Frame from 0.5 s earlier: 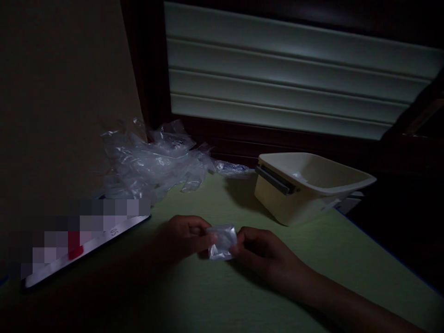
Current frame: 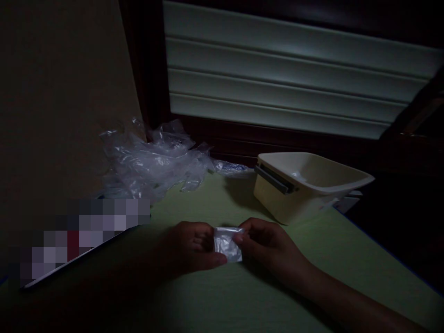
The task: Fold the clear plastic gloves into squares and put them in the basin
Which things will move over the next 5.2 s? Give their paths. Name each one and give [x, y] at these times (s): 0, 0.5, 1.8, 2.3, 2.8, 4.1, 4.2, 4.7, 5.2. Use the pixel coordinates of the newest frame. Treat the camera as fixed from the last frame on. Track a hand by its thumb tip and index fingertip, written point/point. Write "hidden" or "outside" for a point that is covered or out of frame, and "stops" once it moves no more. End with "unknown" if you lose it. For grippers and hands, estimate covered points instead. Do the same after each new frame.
folded clear plastic glove: [228, 244] [228, 236] [271, 177] hidden hidden hidden hidden hidden hidden
clear plastic glove: hidden hidden hidden hidden hidden hidden hidden [183, 141] [229, 211]
left hand: [223, 255]/[220, 249] [215, 239]/[215, 249] [244, 181]/[249, 177] [245, 181]/[250, 178] [244, 182]/[251, 178] [196, 221]/[197, 212] [196, 221]/[197, 212] [197, 220]/[197, 212] [198, 210]/[200, 215]
right hand: [232, 238]/[238, 244] [239, 230]/[236, 237] [268, 170]/[265, 171] [265, 184]/[263, 184] [273, 171]/[265, 175] [170, 163]/[169, 156] [169, 164]/[169, 158] [188, 144]/[189, 146] [236, 213]/[230, 219]

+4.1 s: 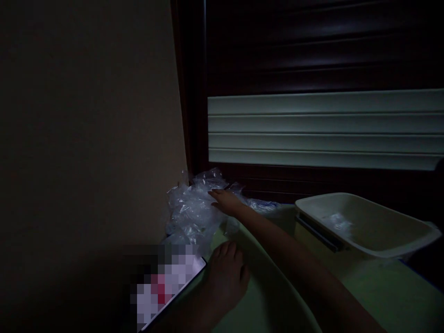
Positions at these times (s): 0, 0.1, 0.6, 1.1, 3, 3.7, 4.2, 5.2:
clear plastic glove: hidden hidden [226, 189] [282, 263] [274, 303] [276, 277] [302, 330] [275, 303]
left hand: [245, 266]/[243, 255] [245, 266]/[243, 255] [246, 266]/[244, 256] [248, 257]/[249, 260] [260, 258]/[253, 261] [248, 254]/[244, 269] [245, 240]/[276, 274] [260, 267]/[244, 234]
right hand: [212, 204]/[210, 197] [211, 204]/[209, 197] [232, 192]/[231, 192] [290, 266]/[283, 270] [294, 276]/[303, 275] [302, 252]/[305, 251] [295, 270]/[287, 260] [290, 260]/[283, 255]

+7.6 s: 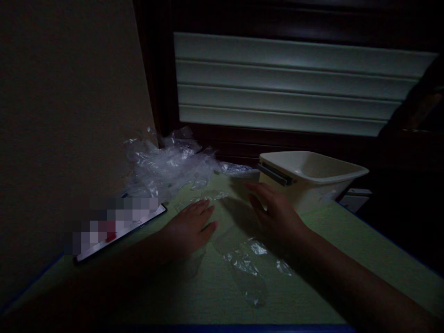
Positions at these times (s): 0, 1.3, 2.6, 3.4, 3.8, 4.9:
clear plastic glove: [236, 242] [231, 245] [236, 240] [234, 233] [233, 236] [233, 238]
left hand: [214, 225]/[215, 210] [219, 230]/[205, 206] [209, 225]/[208, 208] [210, 231]/[217, 216] [212, 235]/[216, 227] [212, 232]/[207, 242]
right hand: [249, 198]/[239, 187] [215, 210]/[208, 199] [227, 203]/[226, 187] [235, 260]/[226, 257] [229, 275]/[224, 270] [231, 225]/[225, 215]

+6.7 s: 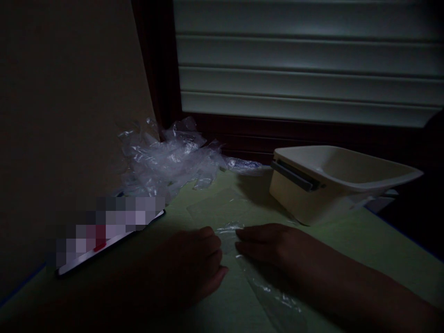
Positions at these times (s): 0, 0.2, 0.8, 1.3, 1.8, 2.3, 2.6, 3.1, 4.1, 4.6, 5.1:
clear plastic glove: [244, 254] [247, 255] [250, 258] [250, 262] [249, 260] [248, 262] [248, 263] [248, 263] [254, 260] [254, 263] [255, 267]
left hand: [223, 271]/[212, 270] [222, 273]/[214, 271] [222, 274]/[217, 266] [224, 270]/[222, 270] [225, 281]/[219, 280] [228, 288]/[220, 277] [229, 272]/[221, 277] [234, 273]/[220, 281] [230, 282]/[220, 280] [234, 281]/[234, 285] [231, 302]/[232, 300]
right hand: [253, 257]/[234, 256] [259, 252]/[234, 246] [258, 245]/[241, 245] [257, 264]/[250, 269] outside [279, 323]/[274, 319] [278, 329]/[254, 292] outside/[252, 299] [265, 270]/[272, 263] [262, 271]/[263, 259] [257, 279]/[262, 272]

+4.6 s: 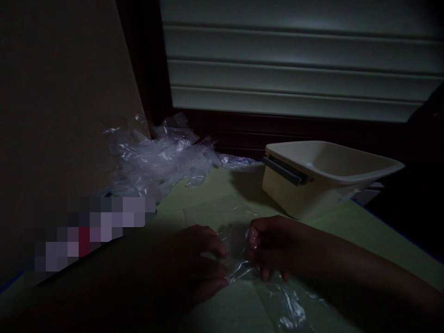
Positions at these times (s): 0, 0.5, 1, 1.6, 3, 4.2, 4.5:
left hand: [225, 277]/[225, 281] [222, 299]/[223, 297] [222, 288]/[220, 286] [222, 301]/[221, 301] [237, 291]/[217, 292] [222, 279]/[220, 290] [225, 288]/[214, 288]
right hand: [252, 266]/[253, 254] [247, 274]/[252, 267] [253, 278]/[259, 276] [259, 290]/[242, 266] [247, 243]/[249, 249] [256, 308]/[249, 319] [256, 308]/[255, 315]

